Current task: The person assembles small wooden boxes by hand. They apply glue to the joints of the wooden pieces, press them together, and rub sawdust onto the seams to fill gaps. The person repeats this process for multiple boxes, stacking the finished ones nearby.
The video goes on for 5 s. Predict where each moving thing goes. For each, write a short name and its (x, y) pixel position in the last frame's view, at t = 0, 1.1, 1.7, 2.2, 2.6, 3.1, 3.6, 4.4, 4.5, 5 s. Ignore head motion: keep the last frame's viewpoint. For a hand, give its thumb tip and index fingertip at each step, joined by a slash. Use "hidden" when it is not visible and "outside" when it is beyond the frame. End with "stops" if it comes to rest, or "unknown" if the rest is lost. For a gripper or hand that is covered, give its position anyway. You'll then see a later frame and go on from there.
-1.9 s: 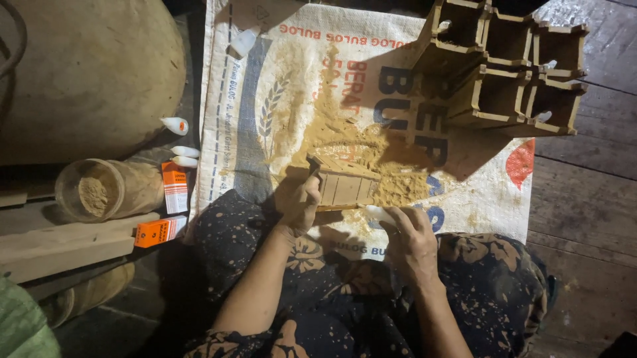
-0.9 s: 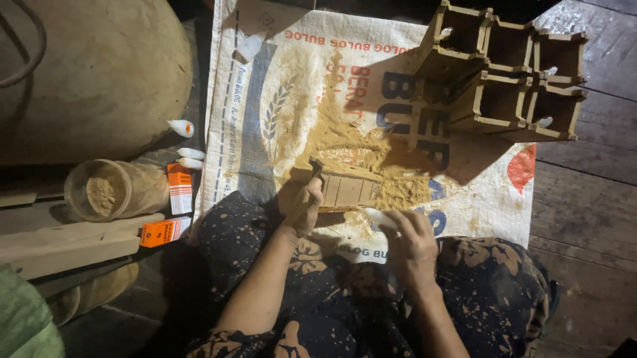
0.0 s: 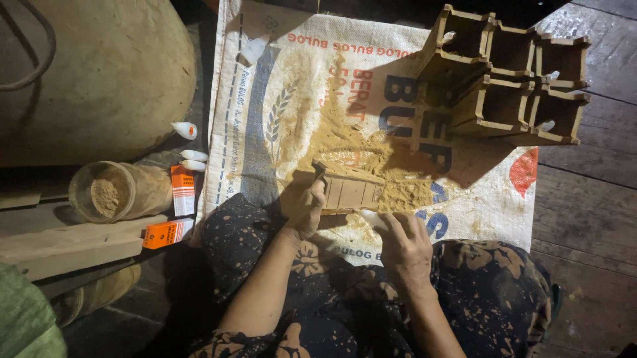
small wooden box: (349, 191) (356, 215) (362, 221) (356, 217) (356, 195) (354, 234) (346, 190) (344, 190) (345, 192) (357, 202)
small white glue bottle: (372, 219) (443, 191) stops
left hand: (314, 192)/(329, 175) (275, 178)/(331, 191) (333, 232)/(328, 232) (327, 226)/(330, 221) (347, 235)/(336, 234) (348, 246)/(345, 247) (347, 210)/(358, 206) (347, 194)/(330, 162) (351, 220)/(348, 183) (372, 218)/(368, 219)
right hand: (380, 225)/(381, 217) (379, 226)/(386, 225) (396, 220)/(394, 232) (393, 220)/(385, 216) (418, 211)/(398, 203) (407, 212)/(388, 203) (390, 226)/(382, 207) (390, 193)/(394, 188) (388, 206)/(393, 200) (400, 205)/(403, 200)

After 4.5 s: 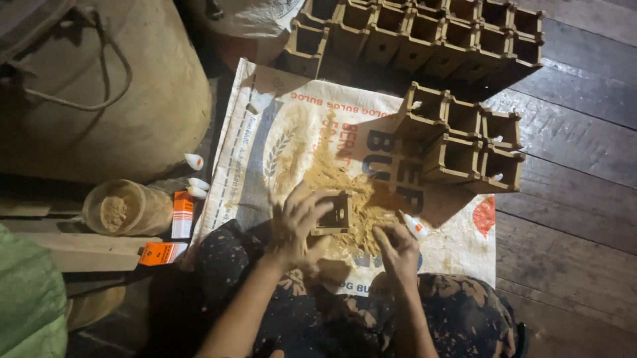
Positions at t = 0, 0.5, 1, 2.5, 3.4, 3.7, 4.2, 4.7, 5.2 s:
small wooden box: (331, 213) (342, 226) (342, 240) (347, 243) (347, 243) (347, 242) (344, 238) (348, 243) (351, 245)
left hand: (335, 237)/(334, 205) (354, 240)/(350, 240) (350, 222)/(345, 218) (351, 225)/(346, 222) (349, 222)/(346, 217) (345, 223)/(345, 220) (334, 243)/(328, 206) (336, 235)/(334, 214) (346, 243)/(343, 217)
right hand: (368, 229)/(372, 225) (377, 229)/(380, 225) (364, 232)/(370, 229) (377, 240)/(365, 228) (378, 245)/(362, 231) (357, 237)/(364, 221) (374, 226)/(381, 218) (382, 252)/(375, 237) (363, 232)/(365, 232)

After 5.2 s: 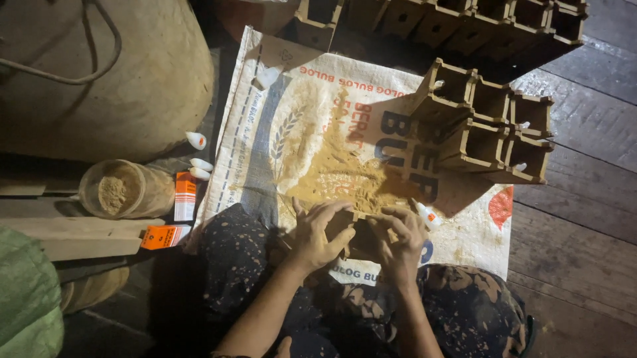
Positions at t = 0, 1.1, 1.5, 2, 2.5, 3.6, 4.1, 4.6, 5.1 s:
small wooden box: (360, 236) (360, 235) (360, 234) (354, 228) (346, 225) (348, 222) (350, 223) (350, 212) (356, 210)
left hand: (355, 233)/(353, 206) (349, 230)/(350, 205) (345, 231)/(348, 206) (341, 222)/(343, 201) (338, 250)/(340, 191) (338, 251)/(337, 188) (343, 248)/(337, 189) (346, 237)/(332, 183) (348, 228)/(341, 179)
right hand: (372, 221)/(375, 221) (361, 224)/(355, 218) (353, 229)/(350, 225) (397, 231)/(399, 225) (390, 239)/(386, 236) (363, 246)/(365, 237) (386, 235)/(386, 228) (399, 224)/(395, 227) (347, 236)/(350, 237)

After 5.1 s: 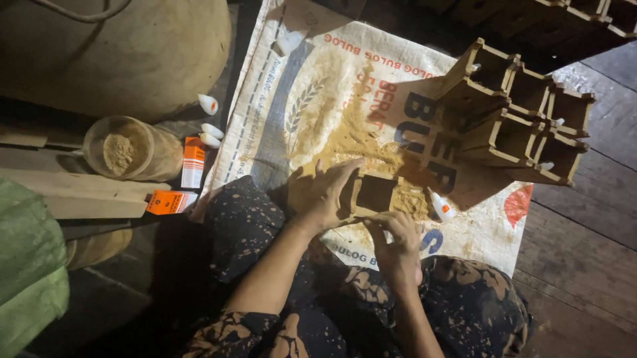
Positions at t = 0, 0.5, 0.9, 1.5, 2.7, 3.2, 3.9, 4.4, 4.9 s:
small wooden box: (374, 195) (375, 192) (376, 192) (374, 185) (371, 182) (375, 187) (378, 200) stops
small white glue bottle: (441, 206) (441, 206) (441, 206) (441, 206) (379, 198) (434, 200) (435, 210) (429, 208) (427, 207)
left hand: (364, 213)/(364, 161) (364, 214)/(360, 166) (365, 207)/(363, 155) (350, 205)/(355, 154) (362, 198)/(352, 153) (367, 211)/(358, 158) (359, 210)/(369, 168) stops
right hand: (364, 221)/(367, 223) (353, 215)/(361, 213) (349, 208)/(357, 204) (361, 200)/(370, 197) (364, 204)/(382, 191) (418, 208)/(433, 195) (429, 210)/(439, 200) (422, 208)/(432, 200) (420, 209)/(431, 200)

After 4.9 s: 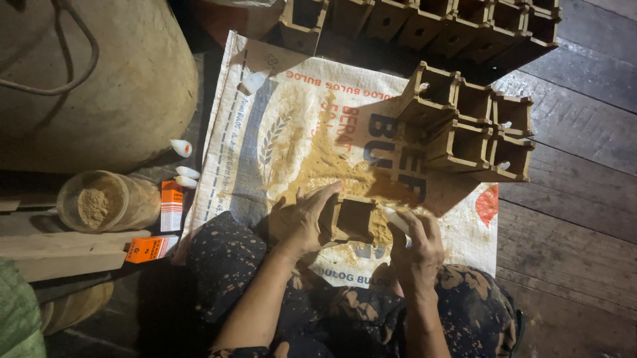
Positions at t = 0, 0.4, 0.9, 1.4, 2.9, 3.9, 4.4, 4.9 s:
small white glue bottle: (397, 220) (395, 219) (397, 220) (409, 251) (392, 246) (349, 245) (358, 244) (368, 206)
left hand: (341, 229)/(340, 189) (333, 229)/(339, 188) (342, 229)/(341, 189) (349, 236)/(331, 179) (347, 236)/(328, 178) (309, 215)/(332, 181) (338, 229)/(333, 179) (303, 183)/(338, 177)
right hand: (391, 222)/(399, 212) (390, 221)/(397, 213) (394, 221)/(400, 213) (400, 250)/(412, 242) (391, 244)/(397, 238) (345, 245)/(354, 238) (354, 243)/(364, 238) (366, 208)/(374, 197)

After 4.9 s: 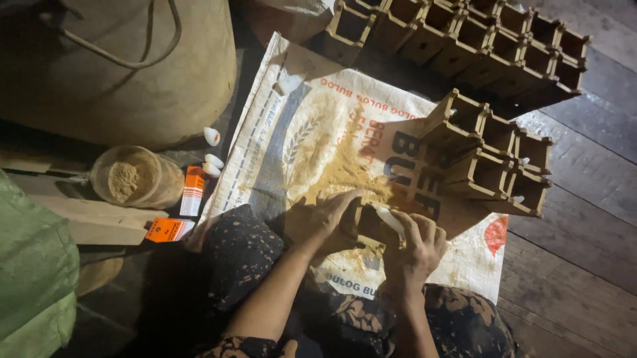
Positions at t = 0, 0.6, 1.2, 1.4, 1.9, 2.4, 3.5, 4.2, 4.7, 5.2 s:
small wooden box: (372, 223) (370, 222) (370, 220) (369, 219) (369, 218) (367, 216) (439, 145) stops
small white glue bottle: (389, 220) (383, 216) (392, 232) (383, 258) (374, 255) (393, 255) (463, 255) (460, 252) (456, 245) hidden
left hand: (324, 188)/(359, 187) (328, 188)/(363, 186) (335, 216)/(358, 192) (330, 226)/(356, 189) (337, 233)/(357, 189) (366, 240)/(354, 186) (435, 166)/(438, 108) (426, 168)/(431, 107) (352, 182)/(346, 139) (330, 150)/(324, 117)
right hand: (386, 222)/(395, 212) (381, 217)/(386, 209) (393, 237)/(402, 227) (377, 256)/(388, 251) (367, 255)/(377, 250) (385, 254)/(400, 249) (459, 255)/(456, 251) (457, 249)/(454, 246) (452, 243)/(463, 241) unknown

